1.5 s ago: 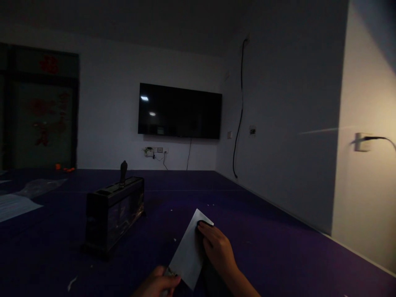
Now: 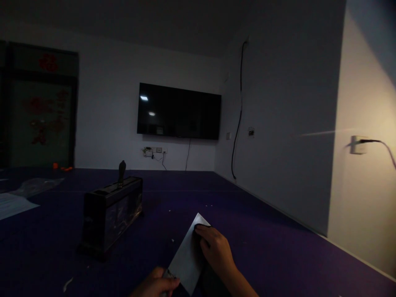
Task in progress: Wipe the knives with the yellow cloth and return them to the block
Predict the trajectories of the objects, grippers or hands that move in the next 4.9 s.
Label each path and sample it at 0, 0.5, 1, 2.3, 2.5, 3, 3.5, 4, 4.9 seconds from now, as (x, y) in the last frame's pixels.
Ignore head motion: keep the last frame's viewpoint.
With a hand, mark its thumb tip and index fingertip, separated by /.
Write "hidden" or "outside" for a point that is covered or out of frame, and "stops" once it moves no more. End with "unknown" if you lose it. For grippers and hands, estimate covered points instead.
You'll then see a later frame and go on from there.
left hand: (179, 277)/(171, 286) (175, 281)/(171, 286) (180, 276)/(172, 286) (177, 284)/(173, 286) (179, 288)/(173, 289) (177, 280)/(171, 286) (177, 286)/(171, 288) (178, 277)/(171, 289) (178, 279)/(171, 287)
right hand: (205, 240)/(192, 232) (211, 234)/(200, 225) (204, 242)/(190, 234) (207, 238)/(194, 230) (211, 234)/(198, 225) (203, 242)/(189, 233) (211, 234)/(200, 224) (202, 245)/(188, 235) (205, 239)/(192, 231)

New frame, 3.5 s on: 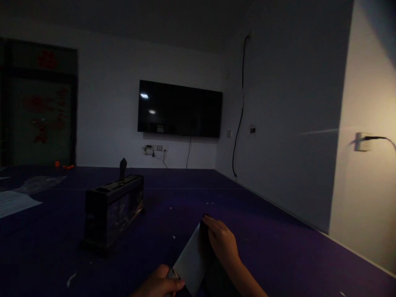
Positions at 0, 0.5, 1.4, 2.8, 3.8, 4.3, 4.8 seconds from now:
steel cleaver: (192, 259) (189, 254) (190, 255) (187, 250) (189, 252) (184, 246) (189, 252)
left hand: (179, 282)/(173, 283) (179, 273)/(173, 284) (180, 275)/(173, 283) (178, 270)/(172, 284) (179, 272)/(174, 281) (178, 266)/(173, 284) (181, 275)/(174, 282)
right hand: (212, 231)/(201, 221) (204, 241)/(190, 232) (206, 236)/(193, 228) (203, 241)/(189, 231) (205, 238)/(192, 228) (198, 249)/(183, 242) (207, 237)/(194, 228)

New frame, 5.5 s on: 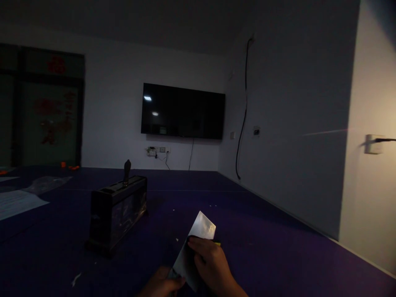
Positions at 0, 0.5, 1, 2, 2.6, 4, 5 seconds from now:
steel cleaver: (192, 252) (193, 255) (187, 242) (188, 245) (189, 244) (191, 254) (180, 238)
left hand: (187, 277)/(179, 285) (182, 280)/(177, 285) (182, 267)/(173, 285) (181, 280)/(176, 286) (182, 283)/(176, 289) (179, 289)/(178, 282) (174, 270)/(170, 281)
right hand: (200, 255)/(185, 245) (214, 238)/(202, 227) (194, 267)/(176, 260) (193, 261)/(178, 253) (187, 266)/(173, 262) (201, 249)/(186, 240) (193, 271)/(174, 268)

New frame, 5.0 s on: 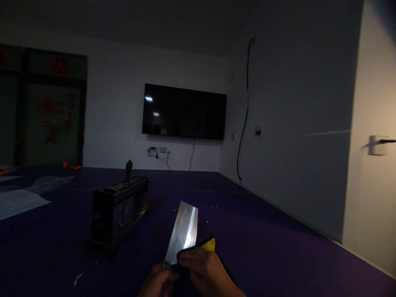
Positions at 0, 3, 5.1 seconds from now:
steel cleaver: (181, 238) hidden (114, 168)
yellow and dark gray cloth: (205, 252) (211, 253) (214, 259)
right hand: (194, 272)/(175, 269) (199, 263)/(182, 251) (197, 265)/(184, 265)

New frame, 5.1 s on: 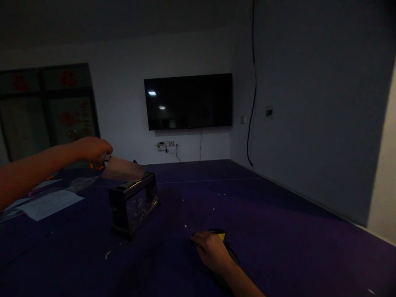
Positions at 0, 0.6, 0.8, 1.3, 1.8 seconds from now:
steel cleaver: (121, 169) (138, 164) (142, 171) (144, 163) (146, 169)
left hand: (100, 158)/(106, 154) (138, 148)/(139, 152) (144, 158)/(145, 163) (148, 171)/(150, 176) (143, 168)/(134, 166)

